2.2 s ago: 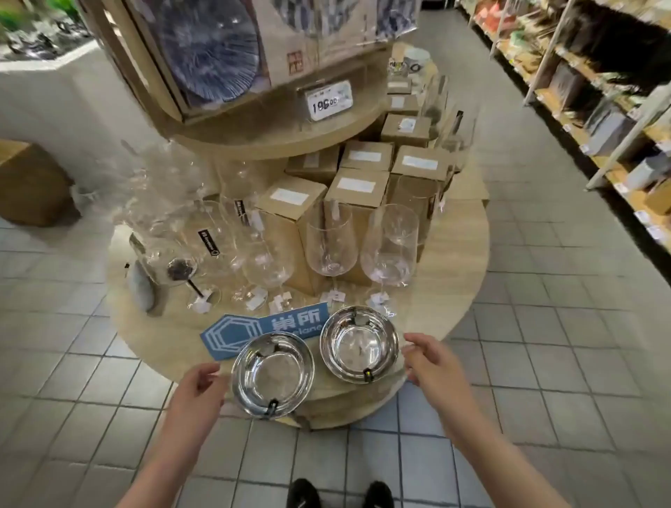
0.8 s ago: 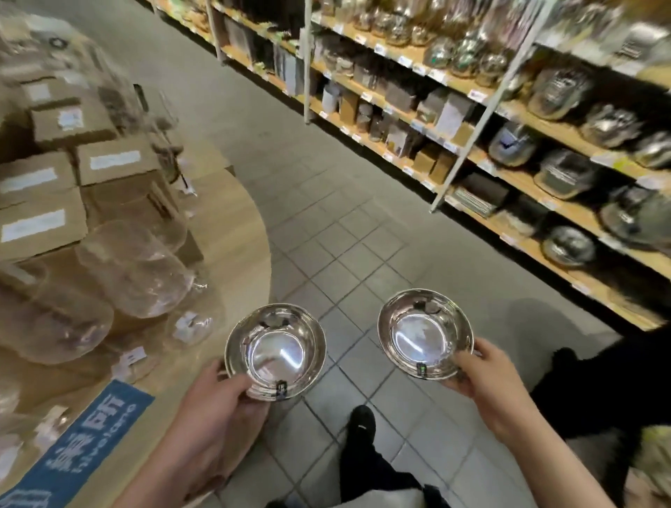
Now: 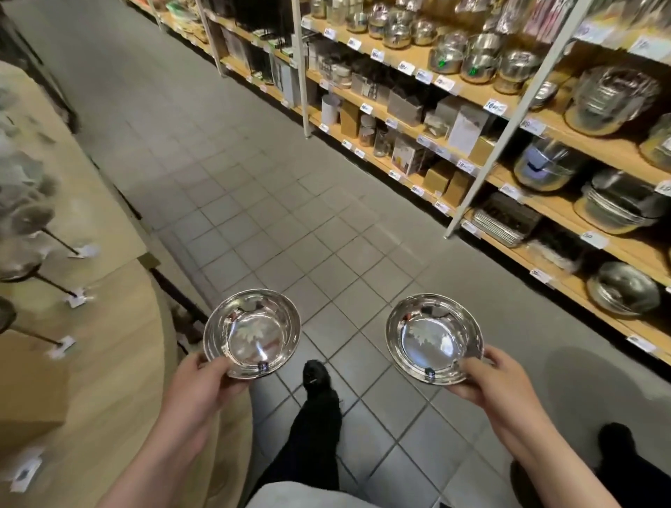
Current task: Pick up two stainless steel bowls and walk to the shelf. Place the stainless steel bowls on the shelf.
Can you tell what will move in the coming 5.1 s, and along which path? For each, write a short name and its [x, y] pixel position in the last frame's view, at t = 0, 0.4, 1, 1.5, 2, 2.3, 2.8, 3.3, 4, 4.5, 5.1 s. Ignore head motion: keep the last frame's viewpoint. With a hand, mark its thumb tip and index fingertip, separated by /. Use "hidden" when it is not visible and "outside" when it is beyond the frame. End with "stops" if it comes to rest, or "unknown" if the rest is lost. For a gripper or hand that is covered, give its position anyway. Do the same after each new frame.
shiny wide-rimmed steel bowl: [252, 334] [285, 211] [317, 110] [315, 57] [334, 27] [375, 28] [414, 44] [412, 45] hidden hidden hidden
shiny wide-rimmed steel bowl: [434, 338] [420, 213] [406, 112] [392, 60] [398, 37] [418, 32] [444, 31] [426, 37] [416, 47] stops
left hand: [236, 361]/[235, 349] [269, 229]/[269, 223] [304, 120]/[303, 120] [307, 65]/[304, 64] [324, 31]/[324, 32] [365, 33]/[366, 33] [404, 49]/[405, 47] [401, 48]/[404, 51] [401, 40]/[406, 41] stops
right hand: [457, 365]/[453, 350] [437, 232]/[437, 227] [417, 123]/[418, 120] [401, 65]/[403, 66] [403, 43]/[403, 39] [419, 37]/[421, 33] [446, 32]/[447, 33] [431, 34]/[431, 38] [421, 45]/[419, 51] stops

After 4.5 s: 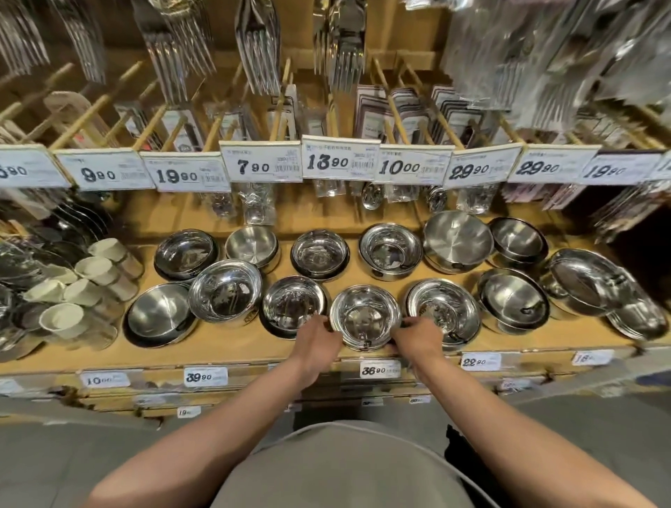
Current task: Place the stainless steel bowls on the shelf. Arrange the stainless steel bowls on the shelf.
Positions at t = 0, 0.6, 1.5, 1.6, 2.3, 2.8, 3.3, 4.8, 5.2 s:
shiny wide-rimmed steel bowl: [443, 312] [443, 312] [443, 312] [443, 312] [443, 312] [443, 312] [438, 311] [461, 292] [482, 274]
left hand: [342, 330]/[331, 317] [338, 338]/[342, 329] [316, 313]/[325, 305] [328, 307]/[337, 301] [386, 302]/[396, 300] [381, 308]/[383, 303] [355, 313]/[365, 306] [376, 265]/[377, 263] [379, 259]/[372, 269]
right hand: [392, 334]/[389, 336] [393, 328]/[391, 334] [452, 321]/[450, 313] [469, 324]/[466, 315] [507, 330]/[506, 321] [471, 308]/[480, 306] [470, 328]/[476, 328] [487, 310]/[487, 309] [501, 292]/[503, 282]

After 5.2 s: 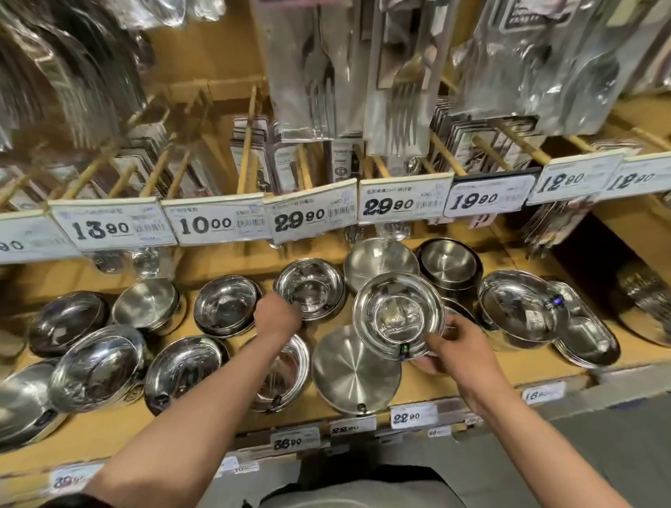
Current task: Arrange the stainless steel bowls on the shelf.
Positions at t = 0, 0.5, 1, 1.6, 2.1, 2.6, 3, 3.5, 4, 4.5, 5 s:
shiny wide-rimmed steel bowl: [398, 315] [400, 318] [375, 328] [353, 360] [345, 370] [320, 356] [274, 349] [267, 357] stops
shiny wide-rimmed steel bowl: [309, 288] [306, 290] [271, 324] [274, 356] [271, 361] [266, 366] hidden hidden hidden hidden hidden
left hand: [295, 304]/[286, 317] [284, 304]/[282, 309] [228, 335]/[234, 331] [241, 352]/[245, 345] [217, 369]/[231, 346] [220, 379]/[230, 369] [218, 369]/[234, 361] [231, 376]/[230, 366] [232, 377]/[229, 375] [225, 378]/[218, 383] [228, 381]/[223, 383]
right hand: [421, 335]/[422, 322] [422, 337]/[423, 326] [396, 350]/[396, 342] [368, 390]/[373, 376] [362, 402]/[365, 391] [342, 383]/[343, 379] [298, 359]/[298, 354] [289, 363]/[302, 350] [304, 367]/[305, 381] [297, 365]/[302, 378] [298, 366]/[303, 376]

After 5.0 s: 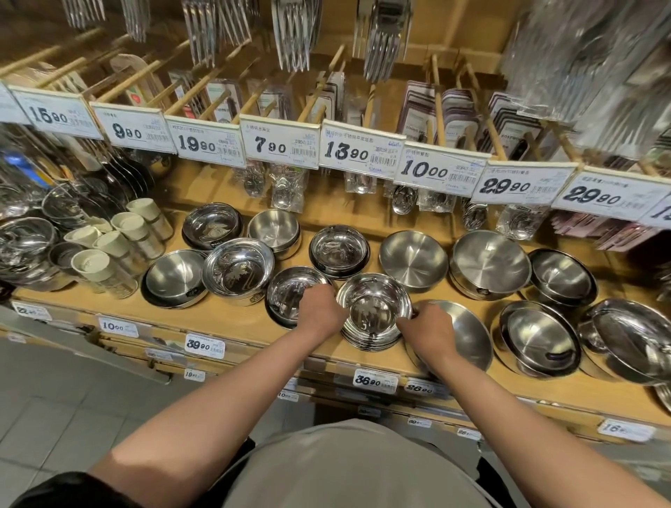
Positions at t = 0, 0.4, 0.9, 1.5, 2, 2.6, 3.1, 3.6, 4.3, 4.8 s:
shiny wide-rimmed steel bowl: [238, 268] [238, 268] [238, 268] [240, 268] [237, 265] [325, 267] [377, 298] [373, 302] stops
left hand: [337, 312]/[335, 312] [320, 306]/[317, 299] [243, 319]/[241, 314] [214, 274]/[206, 277] [209, 264]/[208, 258] [292, 257]/[299, 243] [348, 285]/[352, 278] [344, 292]/[345, 287] [327, 300]/[325, 294] [345, 304]/[336, 294]
right hand: [401, 320]/[406, 330] [410, 306]/[408, 313] [400, 294]/[399, 288] [332, 275]/[323, 273] [336, 287]/[327, 298] [396, 295]/[384, 291] [410, 306]/[408, 299] [410, 312]/[403, 307] [475, 348]/[469, 341] [474, 364]/[472, 361]

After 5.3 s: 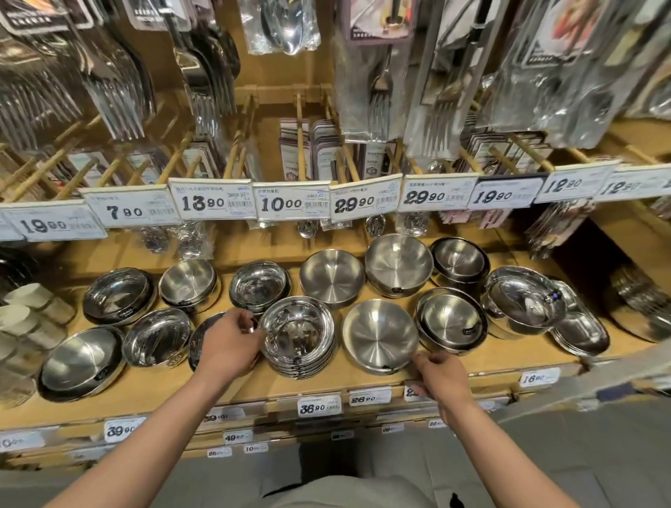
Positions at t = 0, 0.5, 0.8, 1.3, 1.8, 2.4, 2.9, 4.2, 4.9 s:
polished steel bowl with blue sticker: [523, 299] [523, 299] [523, 299] [518, 299] [527, 295] [508, 288] [452, 309] stops
brushed steel bowl with black sticker: [451, 319] [451, 319] [451, 319] [451, 319] [449, 319] [415, 281] [384, 315] [453, 312] [439, 328]
small brushed steel bowl: hidden hidden hidden hidden hidden hidden [524, 307] [504, 312] [509, 326]
left hand: [265, 323]/[256, 320] [354, 324]/[355, 313] [402, 321]/[404, 320] [431, 320]/[423, 313] [416, 317]/[412, 309] [387, 286]/[388, 286] [356, 325]/[357, 324] [421, 307]/[429, 307] [403, 333]/[412, 336]
right hand: [414, 352]/[415, 359] [500, 376]/[494, 376] [539, 351]/[539, 346] [542, 305]/[550, 304] [554, 310]/[550, 303] [540, 306]/[531, 299] [481, 313]/[483, 305] [527, 322]/[532, 320] [532, 339]/[528, 326]

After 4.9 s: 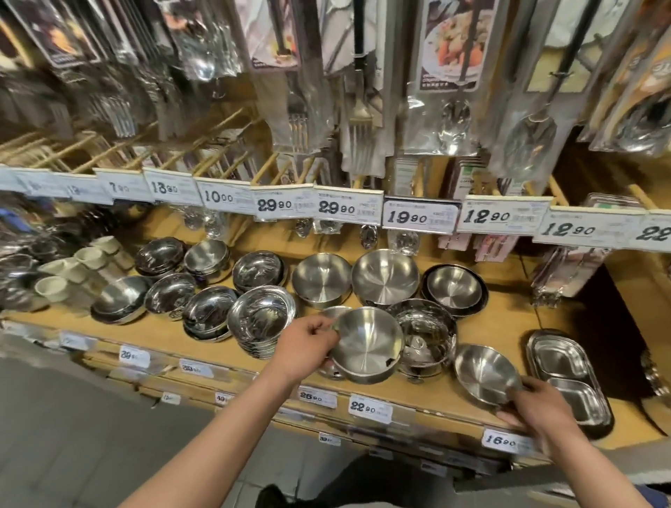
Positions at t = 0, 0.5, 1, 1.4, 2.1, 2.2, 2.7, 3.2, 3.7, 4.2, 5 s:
brushed steel bowl with black sticker: [366, 342] [318, 340] [298, 346] [242, 362] [190, 345] [180, 343] [179, 315] [195, 364] [145, 344] hidden hidden
small brushed steel bowl: [488, 374] [509, 326] [334, 307] [255, 331] [200, 324] [191, 326] [189, 304] [195, 355] [147, 327] [151, 301] [139, 314]
small polished steel bowl: [172, 293] [172, 293] [172, 293] [172, 293] [172, 293] [172, 293] [174, 295] [173, 291] [102, 275] [93, 287] [161, 290]
left hand: [332, 338]/[338, 343] [288, 333]/[297, 334] [271, 341]/[278, 335] [223, 336]/[231, 328] [164, 310]/[176, 314] [152, 313]/[165, 313] [149, 311]/[154, 322] [145, 308]/[158, 312] [70, 288]/[80, 286] [58, 297]/[65, 299] [132, 287]/[135, 295]
right hand: [505, 394]/[511, 380] [514, 354]/[528, 338] [351, 322]/[348, 310] [271, 324]/[280, 313] [213, 327]/[217, 315] [206, 330]/[206, 317] [188, 321]/[196, 311] [193, 378]/[197, 369] [155, 347]/[156, 338] [151, 310]/[158, 319] [185, 349]/[184, 347]

